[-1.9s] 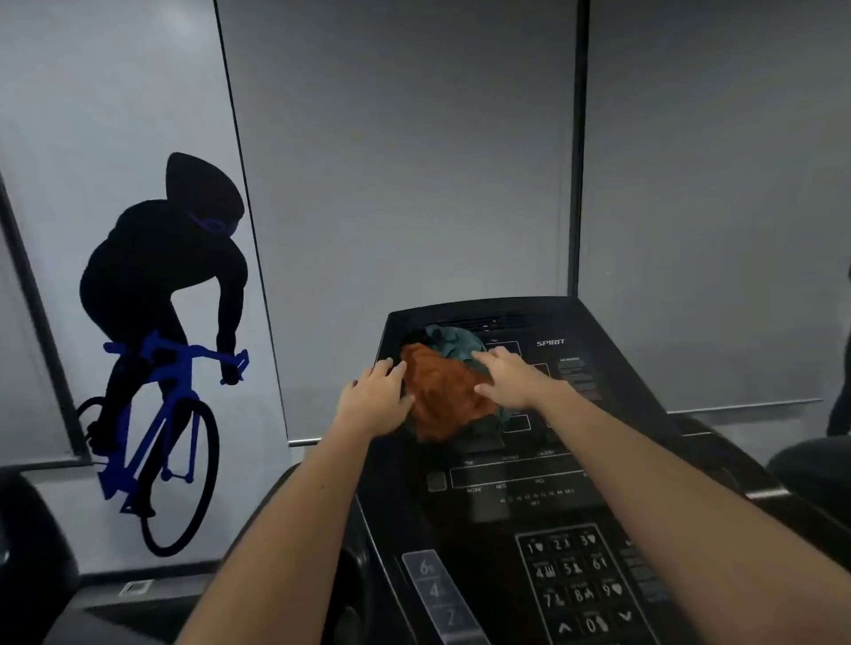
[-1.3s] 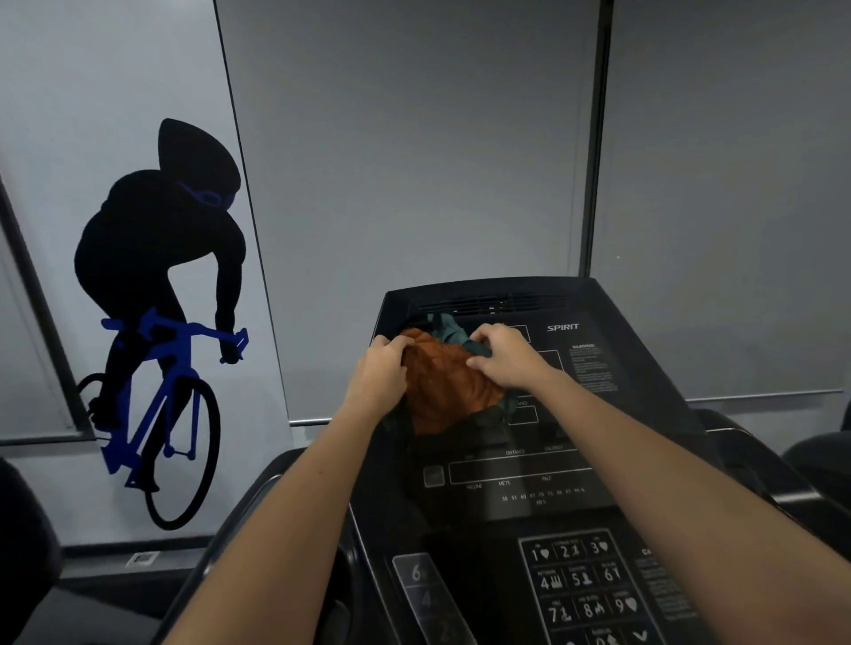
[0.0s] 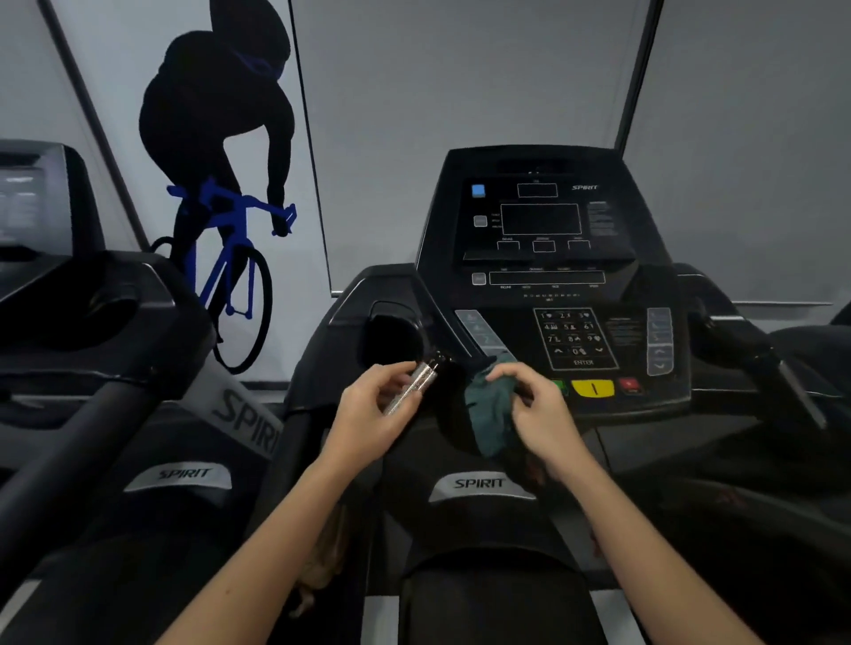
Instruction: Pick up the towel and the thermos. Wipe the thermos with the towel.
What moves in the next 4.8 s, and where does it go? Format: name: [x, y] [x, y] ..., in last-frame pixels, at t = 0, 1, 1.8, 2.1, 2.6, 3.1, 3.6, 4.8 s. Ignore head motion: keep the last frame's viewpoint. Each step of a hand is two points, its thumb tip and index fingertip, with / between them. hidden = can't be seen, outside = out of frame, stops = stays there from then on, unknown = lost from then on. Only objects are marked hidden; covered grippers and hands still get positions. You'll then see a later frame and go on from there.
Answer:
orange, teal and dark green towel: [492, 415] [464, 382] [447, 369] [474, 400] [476, 399] [460, 392] [453, 384] [456, 370]
left hand: [419, 394]/[422, 361] [422, 418]/[406, 381] stops
right hand: [508, 400]/[484, 382] [460, 358]/[446, 345] [438, 340]/[422, 342] [467, 368]/[457, 357] [463, 364]/[454, 354] [456, 372]/[448, 349] [456, 373]/[443, 351] [433, 337]/[421, 345]

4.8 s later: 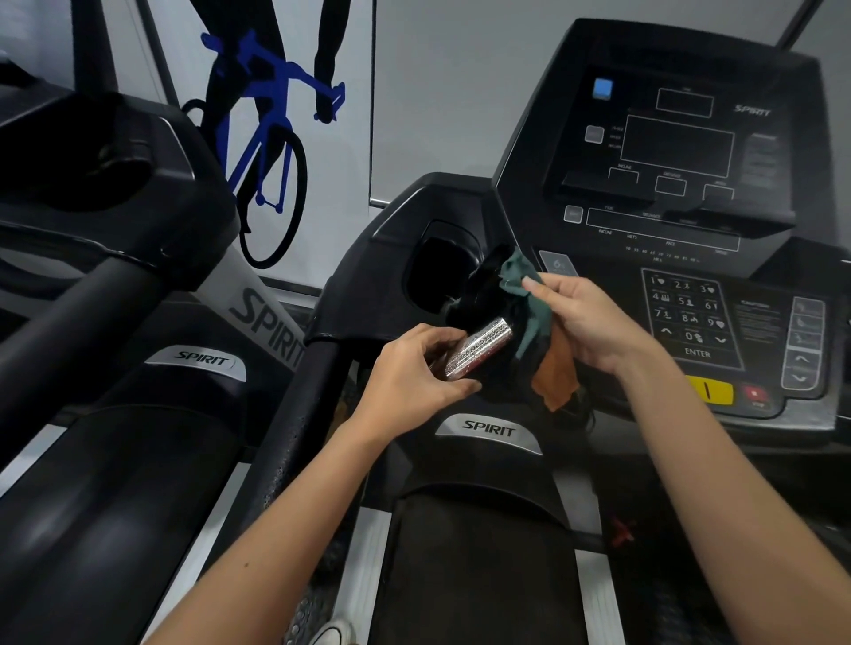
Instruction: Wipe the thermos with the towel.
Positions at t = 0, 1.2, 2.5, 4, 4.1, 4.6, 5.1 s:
orange, teal and dark green towel: [539, 332] [545, 358] [545, 349] [409, 394] [447, 389] [433, 389] [433, 380]
left hand: [480, 383]/[467, 329] [482, 383]/[466, 327] [482, 383]/[466, 324] [406, 394]/[401, 367] [445, 382]/[441, 350] [425, 384]/[427, 346] [426, 376]/[425, 341]
right hand: [517, 282]/[499, 290] [549, 338]/[546, 313] [535, 296]/[523, 297] [532, 307]/[521, 283] stops

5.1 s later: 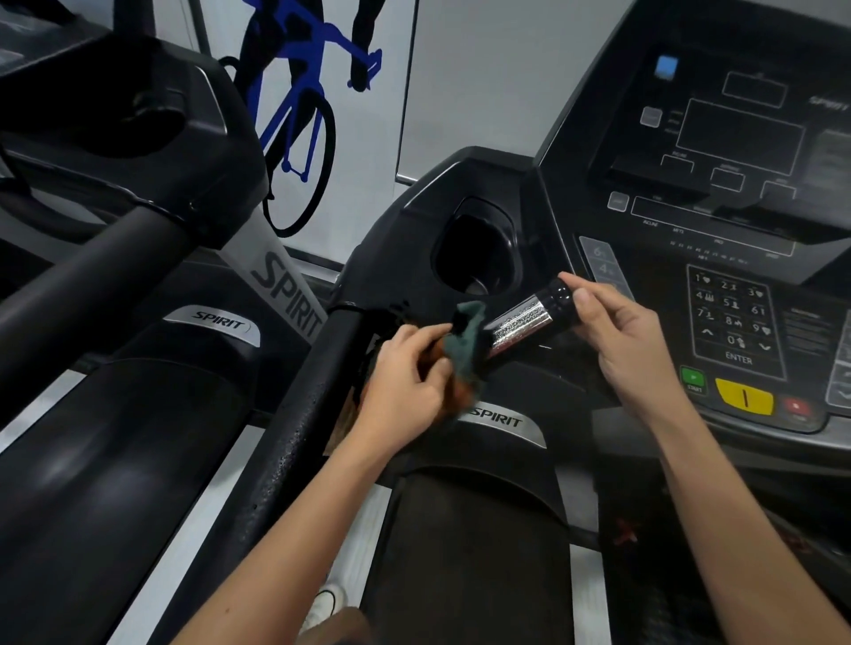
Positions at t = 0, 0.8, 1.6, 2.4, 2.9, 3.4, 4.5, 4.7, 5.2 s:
orange, teal and dark green towel: [459, 359] [437, 373] [483, 339] [446, 365] [462, 363] [524, 337] [465, 345] [533, 323] [522, 334]
left hand: [452, 354]/[454, 318] [437, 354]/[436, 333] [483, 359]/[486, 318] [462, 337]/[463, 342] [472, 356]/[495, 313] [537, 340]/[534, 284] [487, 325]/[505, 304] [546, 323]/[551, 271] [530, 352]/[524, 294]

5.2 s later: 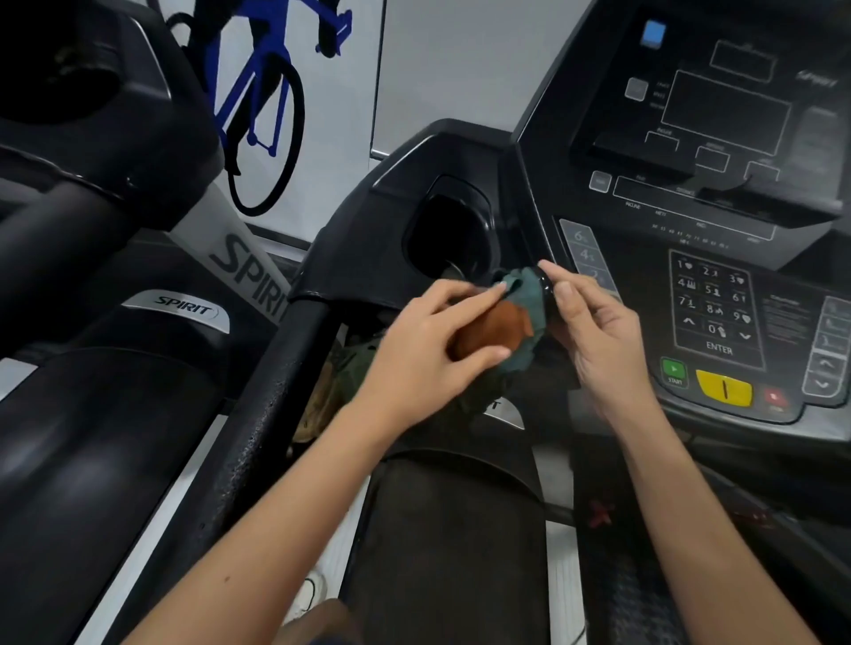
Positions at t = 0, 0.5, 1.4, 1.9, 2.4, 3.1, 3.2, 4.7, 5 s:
orange, teal and dark green towel: [497, 327] [468, 338] [473, 329] [432, 341] [419, 366] [456, 348] [453, 346] [518, 318] [432, 351]
left hand: [506, 348]/[500, 283] [457, 358]/[471, 326] [522, 275]/[508, 298] [479, 304]/[471, 319] [450, 321]/[474, 329] [426, 368]/[440, 333] [425, 360]/[438, 336] [490, 346]/[504, 283] [411, 345]/[433, 325]

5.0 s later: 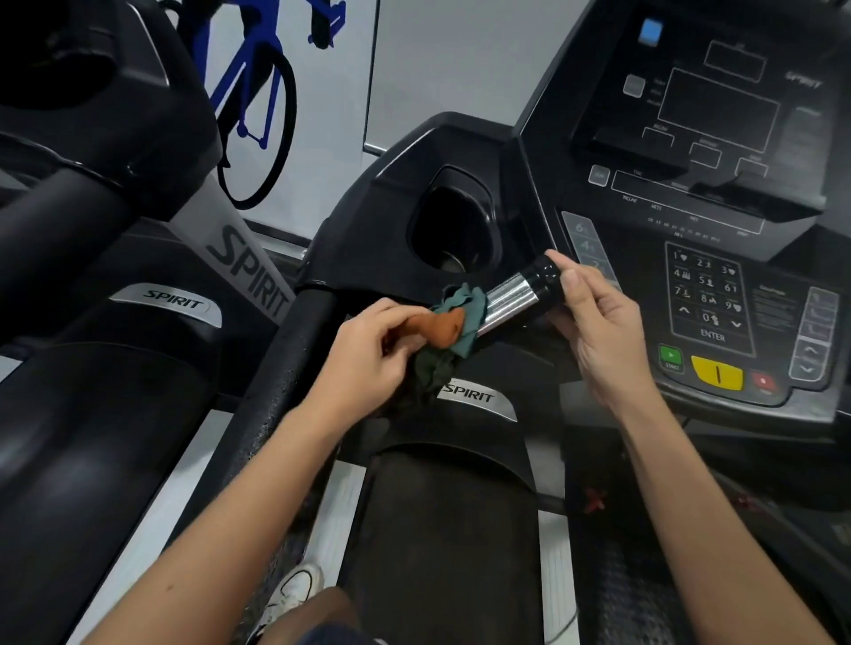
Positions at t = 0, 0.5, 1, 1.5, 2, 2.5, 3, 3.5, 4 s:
orange, teal and dark green towel: [441, 338] [485, 302] [455, 312] [421, 338] [522, 295] [543, 292] [445, 338] [515, 309] [514, 301]
left hand: [421, 332]/[442, 313] [509, 271]/[524, 270] [487, 285]/[501, 286] [445, 308]/[465, 307] [502, 324]/[524, 300] [544, 276]/[539, 268] [443, 371]/[456, 346] [485, 327]/[514, 310] [507, 324]/[537, 314]
right hand: [567, 273]/[539, 256] [569, 271]/[542, 252] [571, 271]/[543, 251] [571, 273]/[542, 250] [539, 294]/[534, 263] [552, 277]/[542, 267] [562, 270]/[546, 253] [564, 274]/[539, 254] [574, 268]/[538, 252]

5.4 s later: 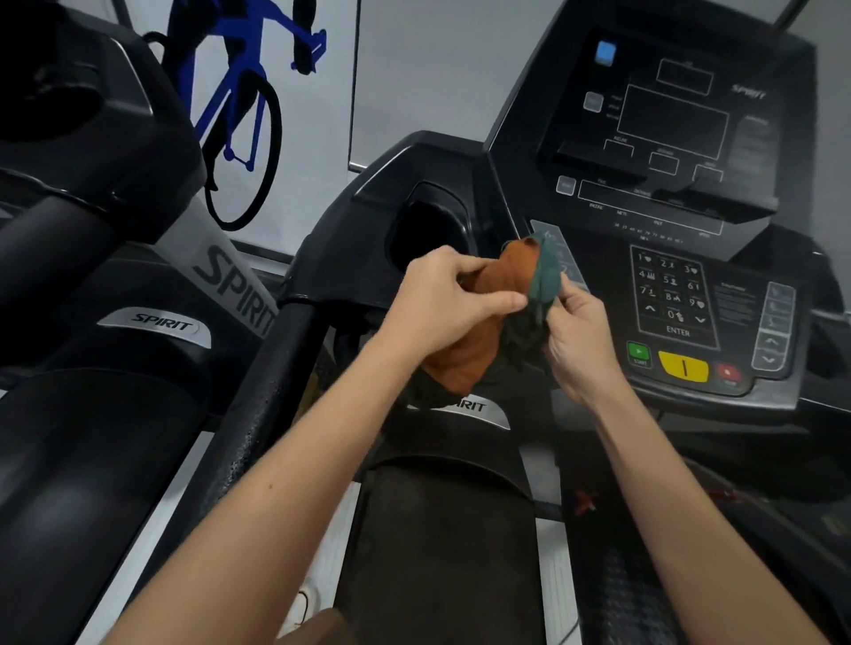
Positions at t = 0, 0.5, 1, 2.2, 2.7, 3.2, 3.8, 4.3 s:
orange, teal and dark green towel: [492, 317] [430, 329] [434, 321] [447, 321] [506, 310] [492, 301] [501, 302] [459, 319]
left hand: [527, 296]/[505, 266] [469, 293]/[466, 301] [472, 288]/[479, 296] [448, 325]/[466, 293] [474, 355]/[508, 300] [474, 339]/[506, 312] [494, 328]/[485, 284] [474, 275]/[466, 294]
right hand: [526, 286]/[507, 273] [528, 280]/[509, 260] [524, 279]/[509, 261] [529, 277]/[507, 261] [529, 276]/[505, 271] [530, 275]/[507, 263] [519, 284]/[506, 260] [524, 275]/[510, 254]

